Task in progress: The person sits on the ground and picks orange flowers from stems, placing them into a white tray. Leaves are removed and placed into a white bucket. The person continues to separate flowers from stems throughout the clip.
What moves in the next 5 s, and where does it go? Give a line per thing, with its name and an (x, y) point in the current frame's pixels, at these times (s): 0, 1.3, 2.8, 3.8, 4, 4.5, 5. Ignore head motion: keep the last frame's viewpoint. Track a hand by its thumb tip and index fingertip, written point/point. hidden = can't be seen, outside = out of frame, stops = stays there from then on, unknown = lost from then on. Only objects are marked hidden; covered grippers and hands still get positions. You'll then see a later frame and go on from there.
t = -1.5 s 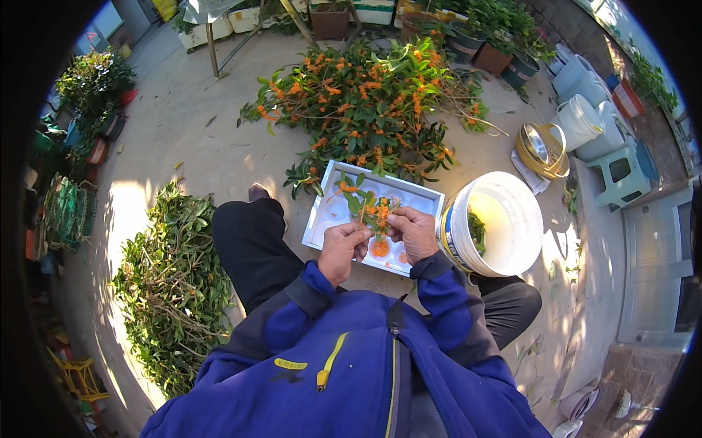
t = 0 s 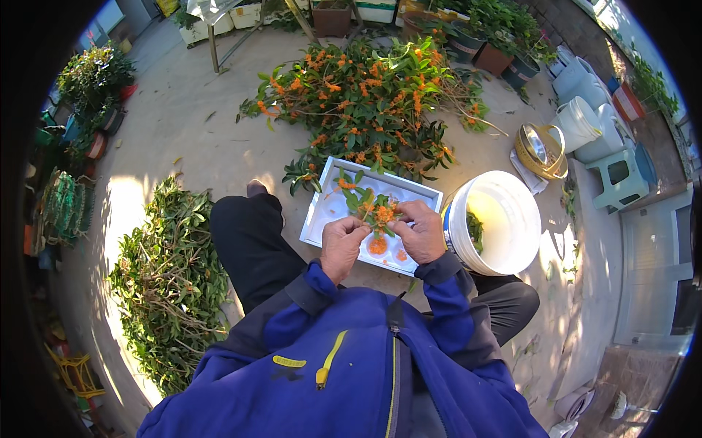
left hand: (368, 227)/(369, 231) (364, 223)/(367, 231) (369, 230)/(365, 236) (382, 234)/(378, 230) (381, 232)/(379, 233) (369, 225)/(369, 226) (368, 225)/(368, 226)
right hand: (395, 223)/(397, 207) (407, 212)/(406, 214) (394, 208)/(386, 217) (393, 218)/(390, 222) (391, 219)/(390, 226) (390, 222)/(388, 227) (405, 215)/(403, 213)

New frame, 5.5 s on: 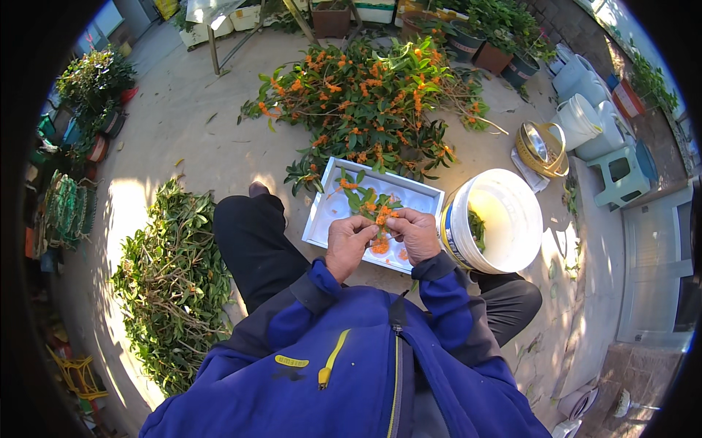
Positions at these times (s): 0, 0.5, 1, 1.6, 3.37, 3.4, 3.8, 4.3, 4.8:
left hand: (377, 229)/(378, 232) (375, 227)/(376, 232) (378, 231)/(376, 231) (380, 229)/(380, 233) (380, 222)/(380, 218) (380, 222)/(379, 217) (380, 226)/(379, 221) (379, 228)/(380, 230) (371, 224)/(371, 228)
right hand: (390, 220)/(388, 221) (399, 225)/(396, 222) (400, 222)/(397, 225) (405, 229)/(401, 216) (399, 215)/(399, 211) (400, 213)/(401, 208) (391, 213)/(389, 217) (387, 224)/(388, 228) (409, 211)/(411, 213)

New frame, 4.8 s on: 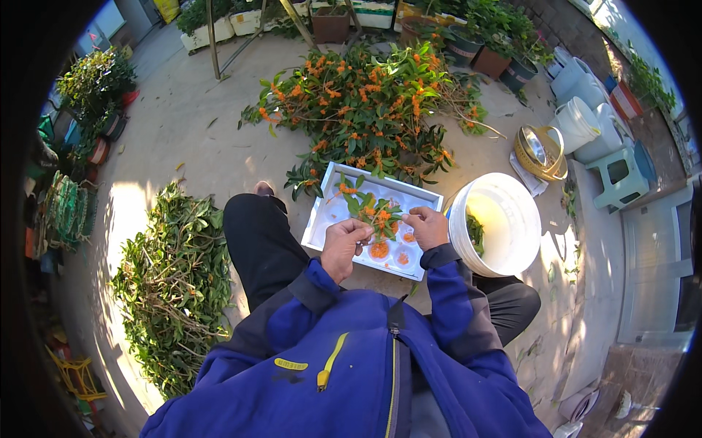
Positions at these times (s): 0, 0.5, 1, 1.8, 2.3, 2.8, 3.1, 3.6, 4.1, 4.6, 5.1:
thin twig with small orange blossoms: (376, 227) (384, 229) (381, 231) (378, 237) (393, 240) (462, 210) hidden hidden hidden hidden hidden
leafy sprig with orange flower clusters: (367, 205) (367, 205) (367, 205) (367, 205) (367, 205) (367, 205) (367, 205) (367, 205) (374, 207) (380, 204) (393, 189)
left hand: (369, 227)/(369, 231) (376, 234)/(375, 238) (372, 234)/(374, 239) (376, 232)/(375, 235) (388, 239)/(387, 244) (370, 220)/(374, 226) (357, 227)/(357, 232) (349, 221)/(345, 219) (371, 215)/(369, 209) (372, 203)/(373, 205) (372, 196)/(374, 196)
right hand: (406, 215)/(409, 217) (401, 213)/(397, 217) (394, 228)/(391, 230) (382, 243)/(382, 243) (396, 253)/(399, 254) (458, 227)/(459, 228) (505, 242)/(507, 237) (477, 239)/(481, 237) (477, 241)/(481, 239) (476, 240)/(479, 242) (422, 221)/(420, 221)

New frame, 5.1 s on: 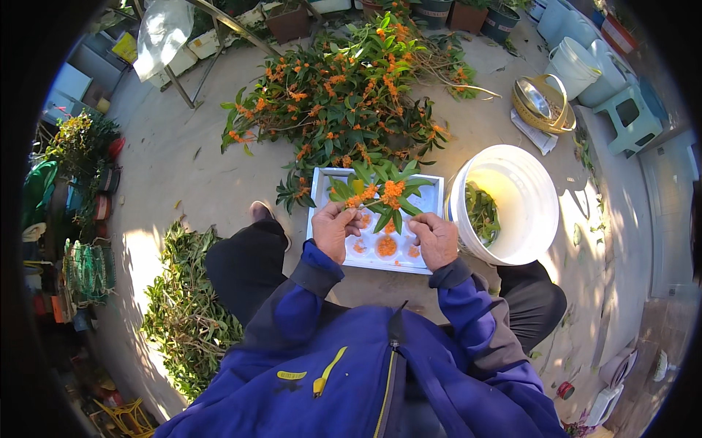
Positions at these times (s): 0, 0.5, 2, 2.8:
left hand: (352, 209)/(355, 206) (348, 229)/(355, 223) (360, 238)/(362, 237) (361, 237)/(363, 238)
right hand: (413, 225)/(413, 224) (375, 213)/(377, 222) (368, 234)/(367, 234) (373, 232)/(371, 240)

